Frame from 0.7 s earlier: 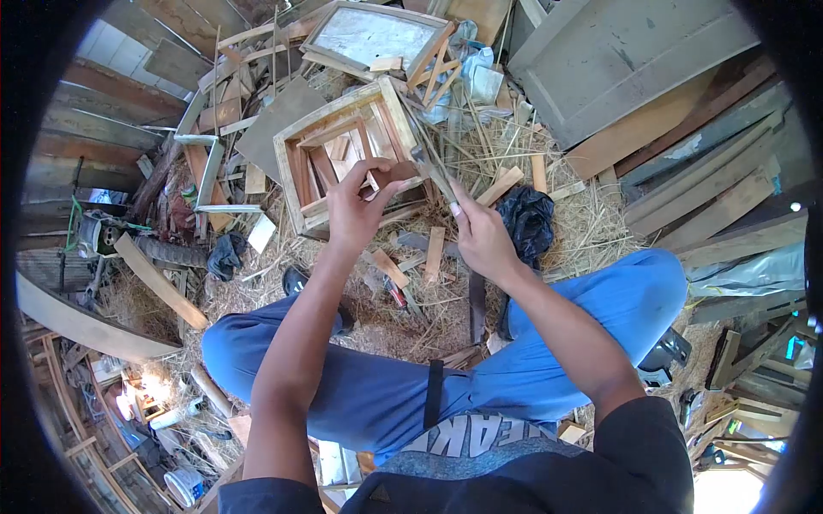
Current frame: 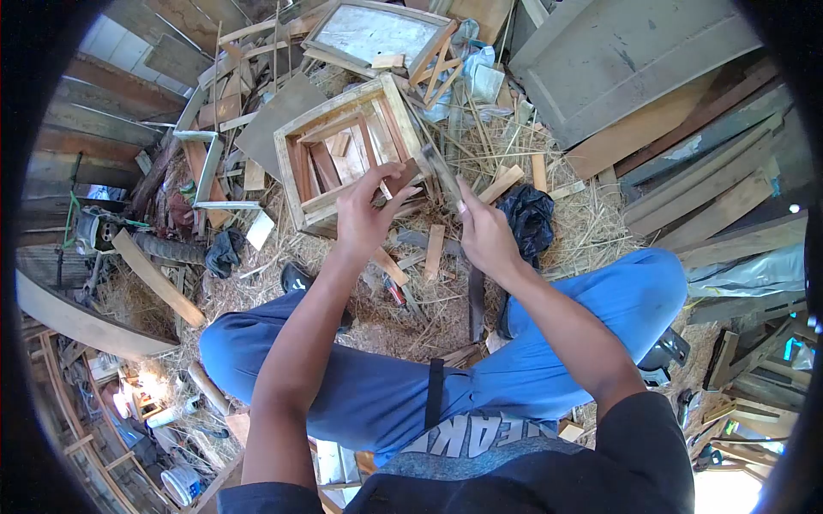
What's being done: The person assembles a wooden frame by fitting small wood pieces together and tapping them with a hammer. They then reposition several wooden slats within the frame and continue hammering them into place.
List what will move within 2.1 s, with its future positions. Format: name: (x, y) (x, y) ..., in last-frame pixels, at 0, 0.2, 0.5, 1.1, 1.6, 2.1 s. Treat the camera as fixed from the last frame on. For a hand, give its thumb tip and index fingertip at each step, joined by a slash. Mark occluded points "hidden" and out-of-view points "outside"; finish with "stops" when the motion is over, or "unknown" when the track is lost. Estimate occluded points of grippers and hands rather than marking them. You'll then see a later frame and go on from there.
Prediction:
wooden-handled hammer: (454, 190) (448, 188) (454, 192) (474, 171) (431, 187) (449, 173)
thin reddish-brown wooden slat: (383, 182) (386, 185) (385, 185) (389, 166) (383, 184) (394, 171)
left hand: (410, 187)/(396, 165) (407, 189)/(396, 167) (408, 189)/(394, 167) (356, 144)/(364, 150) (339, 137)/(355, 143) (358, 132)/(365, 132)
right hand: (463, 207)/(462, 175) (462, 205)/(461, 172) (464, 205)/(461, 175) (459, 176)/(456, 169) (419, 204)/(418, 200) (433, 181)/(430, 193)

